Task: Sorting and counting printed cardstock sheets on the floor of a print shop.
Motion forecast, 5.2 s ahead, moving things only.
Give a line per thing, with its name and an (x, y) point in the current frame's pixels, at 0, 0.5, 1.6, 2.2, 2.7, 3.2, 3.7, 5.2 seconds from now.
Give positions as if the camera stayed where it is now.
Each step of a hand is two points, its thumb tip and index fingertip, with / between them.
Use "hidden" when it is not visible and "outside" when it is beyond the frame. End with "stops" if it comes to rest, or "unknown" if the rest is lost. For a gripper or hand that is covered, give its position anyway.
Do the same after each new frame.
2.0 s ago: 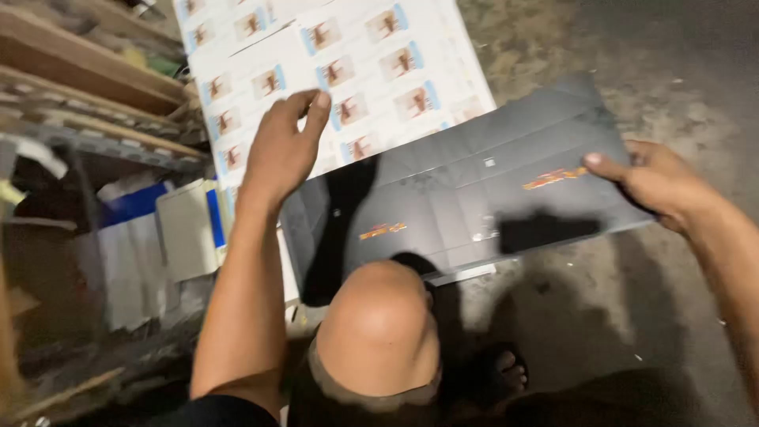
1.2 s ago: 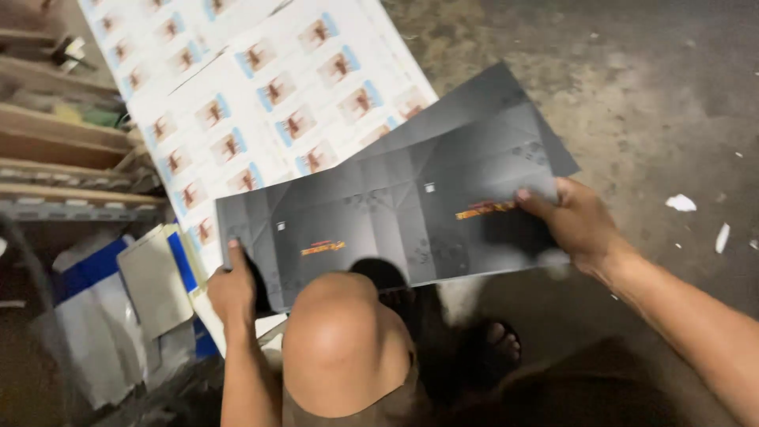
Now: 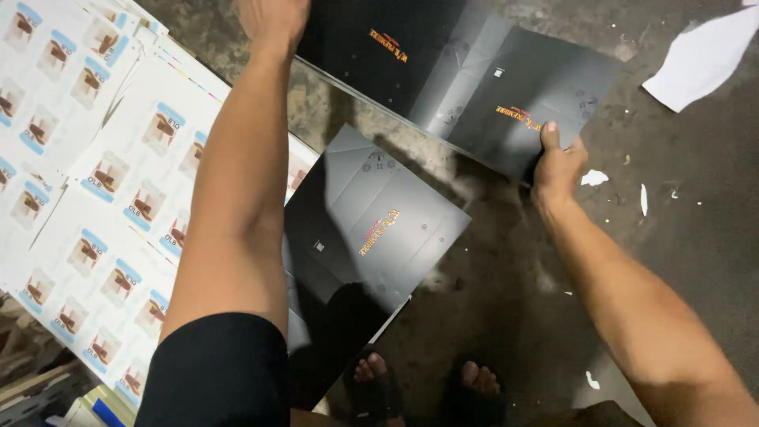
stack of black printed cardstock sheets: (457, 77) (451, 82) (443, 98) stops
thick stack of black printed cardstock sheets: (332, 270) (332, 270) (337, 254) (361, 248) (356, 258) (360, 273) (372, 275) (369, 262)
right hand: (547, 118)/(550, 119) (547, 132)/(554, 137) (437, 229)/(460, 215) (444, 250)/(468, 242) (389, 302)/(419, 289) (401, 352)/(412, 318) (410, 371)/(405, 325) (428, 369)/(416, 308)

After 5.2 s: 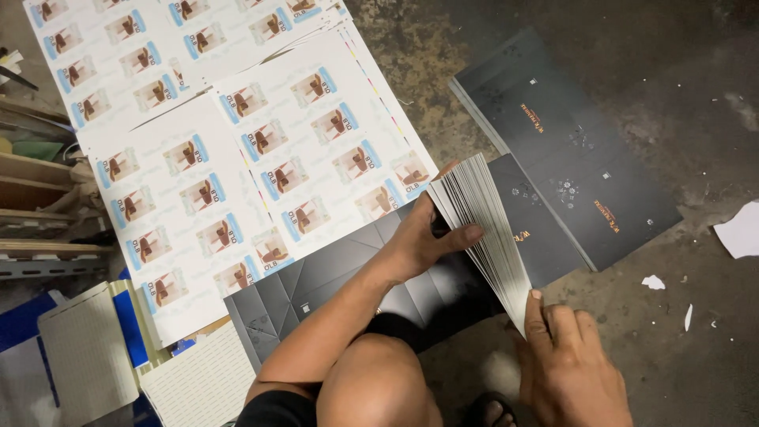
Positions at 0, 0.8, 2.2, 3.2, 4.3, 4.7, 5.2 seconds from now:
thick stack of black printed cardstock sheets: (401, 267) (385, 279) stops
left hand: (480, 235)/(456, 166) (482, 230)/(457, 166) (464, 240)/(414, 237) (464, 233)/(414, 241) (471, 237)/(418, 243) (468, 231)/(418, 245) (462, 229)/(423, 240)
right hand: (522, 347)/(528, 291) (526, 328)/(537, 288) (511, 346)/(521, 291) (509, 339)/(526, 293) stops

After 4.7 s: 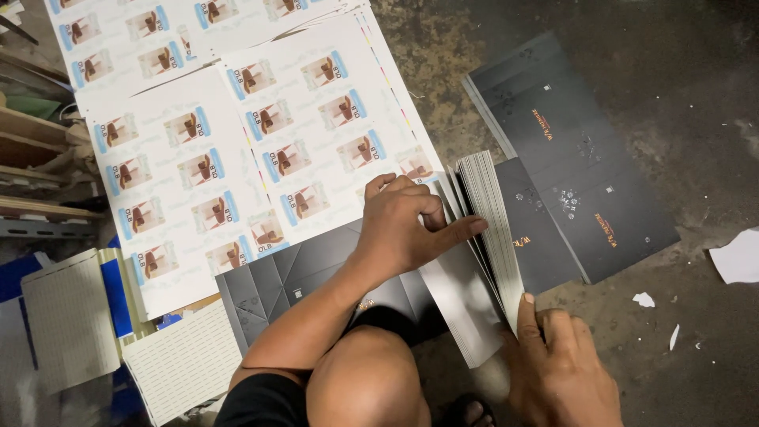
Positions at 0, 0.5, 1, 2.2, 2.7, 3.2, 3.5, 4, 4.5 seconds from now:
left hand: (480, 232)/(427, 242) (474, 230)/(432, 237) (471, 231)/(432, 239) (470, 226)/(427, 238) (472, 227)/(433, 233) (471, 222)/(436, 191) (475, 224)/(449, 162) (475, 223)/(444, 164) (477, 219)/(440, 165)
right hand: (511, 345)/(521, 293) (509, 344)/(523, 293) (507, 345)/(518, 292) (511, 329)/(531, 293) stops

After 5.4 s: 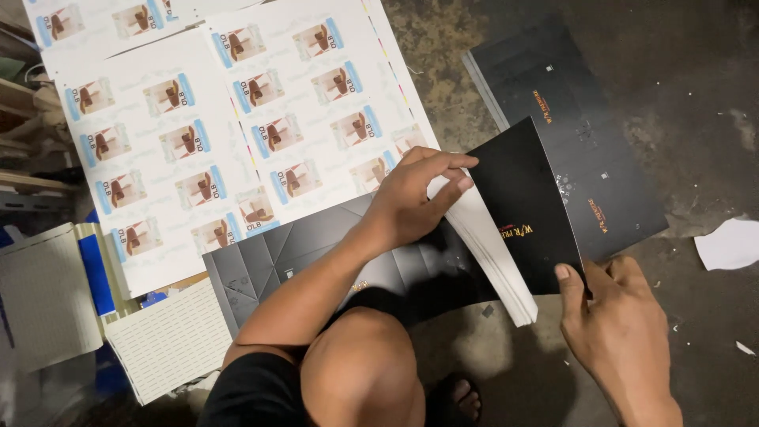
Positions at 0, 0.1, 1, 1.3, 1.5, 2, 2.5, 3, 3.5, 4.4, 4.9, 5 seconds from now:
left hand: (467, 185)/(472, 164) (461, 179)/(473, 163) (484, 217)/(445, 138) (482, 209)/(445, 140) (480, 205)/(447, 140) (477, 200)/(448, 140) (436, 196)/(445, 140) (474, 215)/(419, 214) (470, 207)/(424, 214) (462, 206)/(427, 212) (437, 199)/(427, 144) (432, 211)/(445, 191)
right hand: (562, 269)/(575, 265) (554, 270)/(572, 265) (504, 341)/(512, 282) (495, 328)/(515, 280) (497, 327)/(516, 282) (498, 324)/(517, 278) (489, 318)/(533, 280) (490, 336)/(504, 284) (492, 331)/(511, 282) (488, 329)/(505, 282) (497, 324)/(523, 277) (499, 308)/(539, 272)

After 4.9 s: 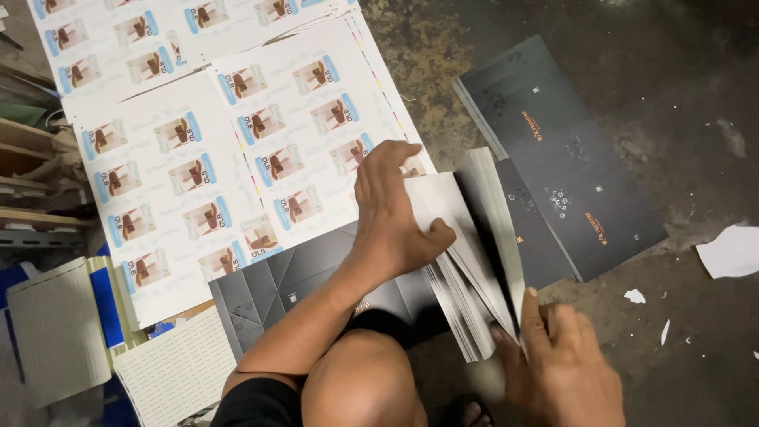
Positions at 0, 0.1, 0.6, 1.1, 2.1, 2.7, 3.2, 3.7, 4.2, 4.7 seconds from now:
left hand: (432, 219)/(419, 168) (429, 230)/(439, 211) (468, 232)/(414, 237) (469, 231)/(415, 242) (448, 230)/(429, 234) (472, 237)/(416, 238) (473, 228)/(417, 239) (475, 240)/(416, 237) (472, 234)/(414, 241) (469, 233)/(413, 242)
right hand: (502, 339)/(525, 291) (503, 323)/(540, 285) (500, 352)/(502, 298) (501, 346)/(509, 296) (504, 316)/(525, 290) (496, 349)/(504, 299) (499, 326)/(522, 295) (499, 346)/(508, 302) (501, 341)/(512, 300) (504, 341)/(515, 300)

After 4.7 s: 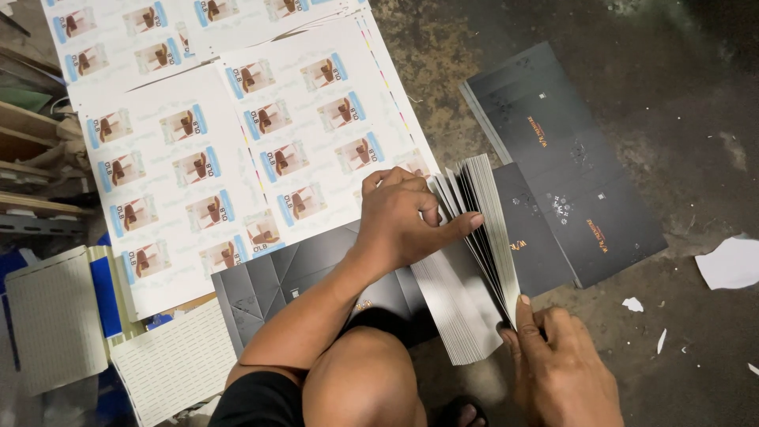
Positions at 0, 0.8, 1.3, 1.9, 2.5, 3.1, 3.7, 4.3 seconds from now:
left hand: (477, 231)/(420, 238) (480, 226)/(427, 237) (452, 225)/(438, 229) (477, 233)/(413, 236) (474, 228)/(416, 237) (470, 226)/(422, 234) (474, 241)/(418, 236) (476, 236)/(423, 237)
right hand: (506, 340)/(518, 300) (510, 331)/(524, 298) (507, 313)/(533, 289) (493, 343)/(506, 299) (496, 341)/(509, 299) (503, 330)/(516, 296) (493, 352)/(501, 301) (500, 341)/(511, 304)

